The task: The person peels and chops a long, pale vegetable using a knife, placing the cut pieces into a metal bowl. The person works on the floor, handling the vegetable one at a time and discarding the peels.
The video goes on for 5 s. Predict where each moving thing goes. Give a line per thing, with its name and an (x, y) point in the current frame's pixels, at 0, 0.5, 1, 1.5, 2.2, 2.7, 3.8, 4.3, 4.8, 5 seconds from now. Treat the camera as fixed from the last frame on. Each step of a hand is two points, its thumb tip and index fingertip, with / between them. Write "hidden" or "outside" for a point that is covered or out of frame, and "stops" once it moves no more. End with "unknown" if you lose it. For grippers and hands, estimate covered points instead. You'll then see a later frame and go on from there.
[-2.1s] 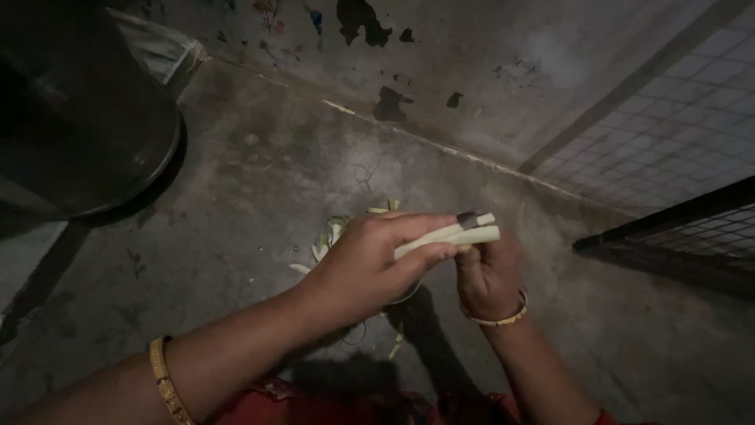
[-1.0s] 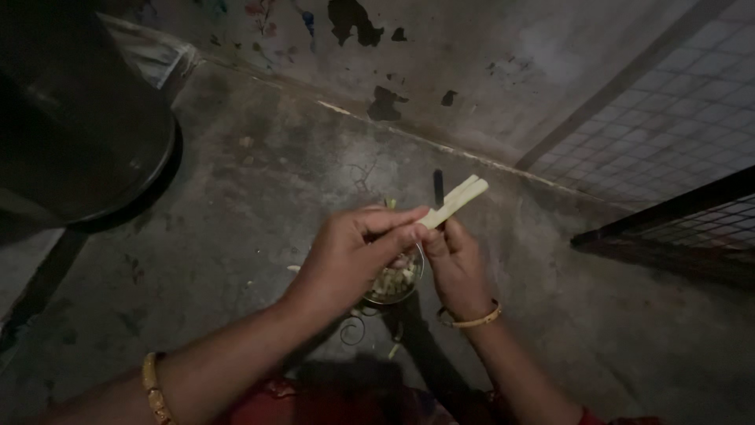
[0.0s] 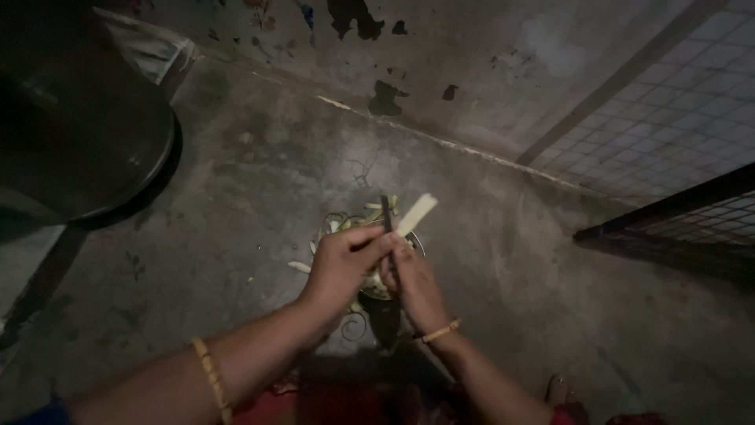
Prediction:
small knife: (387, 221) (379, 291) (448, 250) (448, 226) (408, 220) (403, 224) (383, 230) stops
long pale split vegetable piece: (409, 221) (395, 261) (384, 288) (387, 287) (396, 240) (391, 249) (383, 255) stops
left hand: (391, 240)/(402, 241) (367, 278)/(365, 279) (358, 279)/(364, 274) (364, 291)/(362, 284) (399, 246)/(398, 233) (386, 256)/(397, 251) (369, 264)/(378, 256) (372, 262)/(381, 256) stops
right hand: (403, 241)/(382, 262) (377, 270)/(376, 303) (458, 226)/(442, 252) (456, 224)/(437, 249) (393, 259)/(390, 252) (399, 246)/(390, 257) (384, 256)/(374, 266) (384, 256)/(372, 270) (387, 255)/(374, 263) (388, 253)/(379, 271)

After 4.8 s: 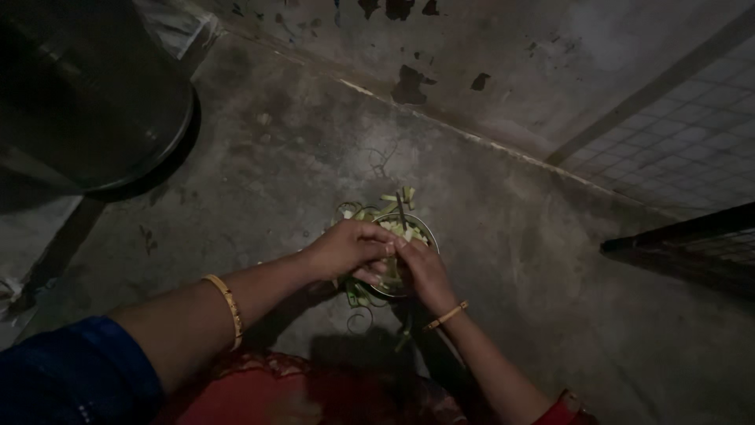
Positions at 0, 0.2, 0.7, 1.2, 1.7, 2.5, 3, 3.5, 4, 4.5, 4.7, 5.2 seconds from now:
left hand: (390, 246)/(398, 244) (391, 245)/(403, 243) (387, 243)/(398, 235) (390, 240)/(400, 239) (382, 241)/(389, 211) (385, 243)/(391, 239) (391, 240)/(402, 238) stops
right hand: (403, 241)/(389, 248) (405, 239)/(394, 257) (400, 244)/(388, 246) (400, 239)/(388, 253) (397, 241)/(384, 249) (403, 236)/(398, 258) (405, 236)/(389, 244) (405, 235)/(388, 250) (401, 238)/(389, 253) (401, 237)/(388, 256) (401, 235)/(387, 251) (410, 232)/(405, 261)

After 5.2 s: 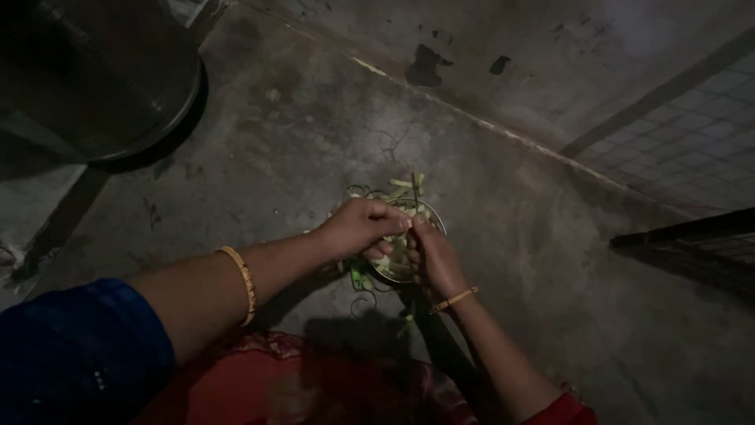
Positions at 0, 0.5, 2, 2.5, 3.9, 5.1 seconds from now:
small knife: (416, 198) (411, 206) (415, 194) (421, 232) hidden (419, 201)
left hand: (404, 223)/(409, 223) (405, 225)/(409, 225) (408, 216)/(413, 218) (397, 229)/(388, 243) (393, 218)/(394, 213) (384, 232)/(386, 237)
right hand: (423, 215)/(416, 243) (420, 215)/(415, 245) (424, 214)/(413, 240) (427, 214)/(422, 256) (420, 235)/(416, 241) (416, 224)/(410, 240)

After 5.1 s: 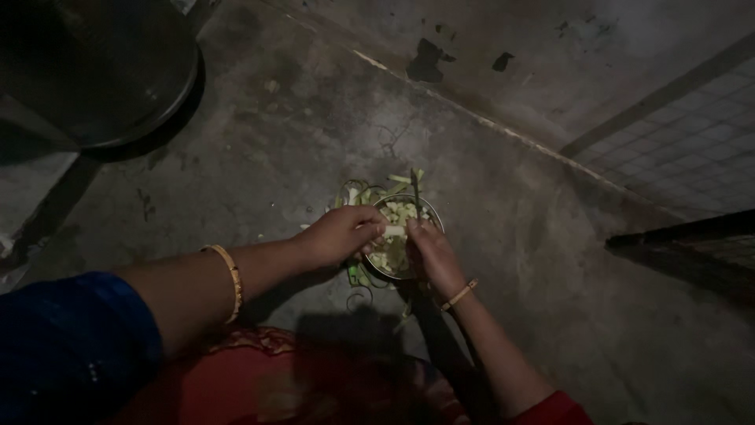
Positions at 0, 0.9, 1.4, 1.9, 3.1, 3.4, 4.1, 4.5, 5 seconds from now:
small knife: (416, 198) (411, 200) (409, 206) (395, 211) (404, 203) (404, 206) (403, 202) (407, 199) (416, 198)
pale vegetable strips: (392, 231) (392, 228) (393, 230) (393, 225) (397, 223) (399, 224) (399, 222) (405, 222) (405, 220)
left hand: (381, 228)/(383, 234) (381, 227)/(386, 231) (384, 228)/(388, 233) (385, 224)/(390, 229) (396, 222)/(403, 229) (397, 223)/(404, 228) (395, 220)/(402, 227) (391, 226)/(400, 227) (396, 223)/(405, 229)

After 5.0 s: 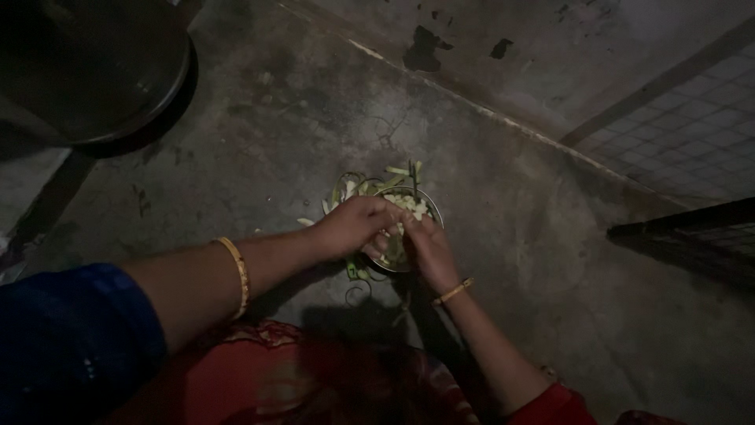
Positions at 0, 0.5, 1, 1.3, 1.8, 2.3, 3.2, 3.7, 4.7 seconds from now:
small knife: (414, 189) (410, 196) (415, 185) (410, 176) hidden hidden (391, 196) (390, 186) (385, 187)
left hand: (394, 214)/(404, 221) (395, 212)/(400, 223) (402, 208)/(410, 211) (403, 204)/(416, 201) (398, 212)/(390, 228) (372, 235)/(380, 234) (381, 219)/(393, 213) (382, 201)/(394, 200) (379, 210)/(392, 207)
right hand: (409, 215)/(397, 224) (412, 215)/(398, 233) (414, 212)/(398, 220) (413, 199)/(402, 218) (399, 208)/(396, 236) (383, 224)/(393, 251) (393, 216)/(387, 234) (394, 204)/(386, 220) (393, 208)/(385, 223)

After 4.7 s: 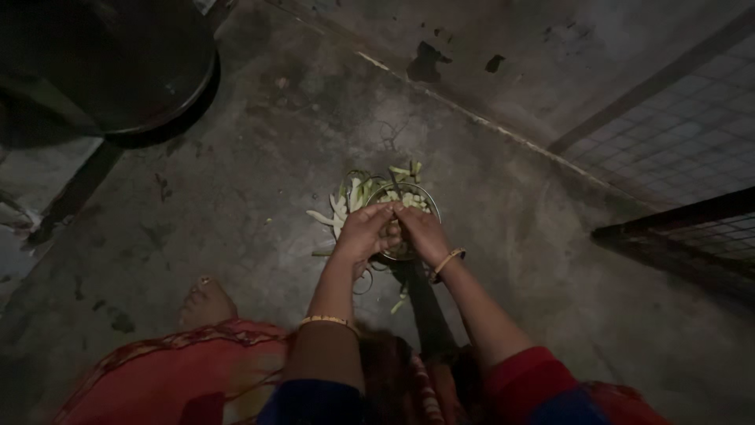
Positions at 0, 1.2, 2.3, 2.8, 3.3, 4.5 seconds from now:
small knife: (395, 189) (394, 190) (392, 191) (408, 209) (434, 180) (445, 176)
left hand: (390, 208)/(401, 206) (390, 209)/(396, 208) (390, 208)/(393, 206) (394, 207)/(394, 204) (394, 231)/(385, 227) (392, 241)/(391, 233)
right hand: (402, 207)/(393, 221) (401, 206)/(392, 221) (403, 205)/(400, 232) (414, 206)/(413, 240) (446, 186)/(432, 221) (450, 190)/(438, 216)

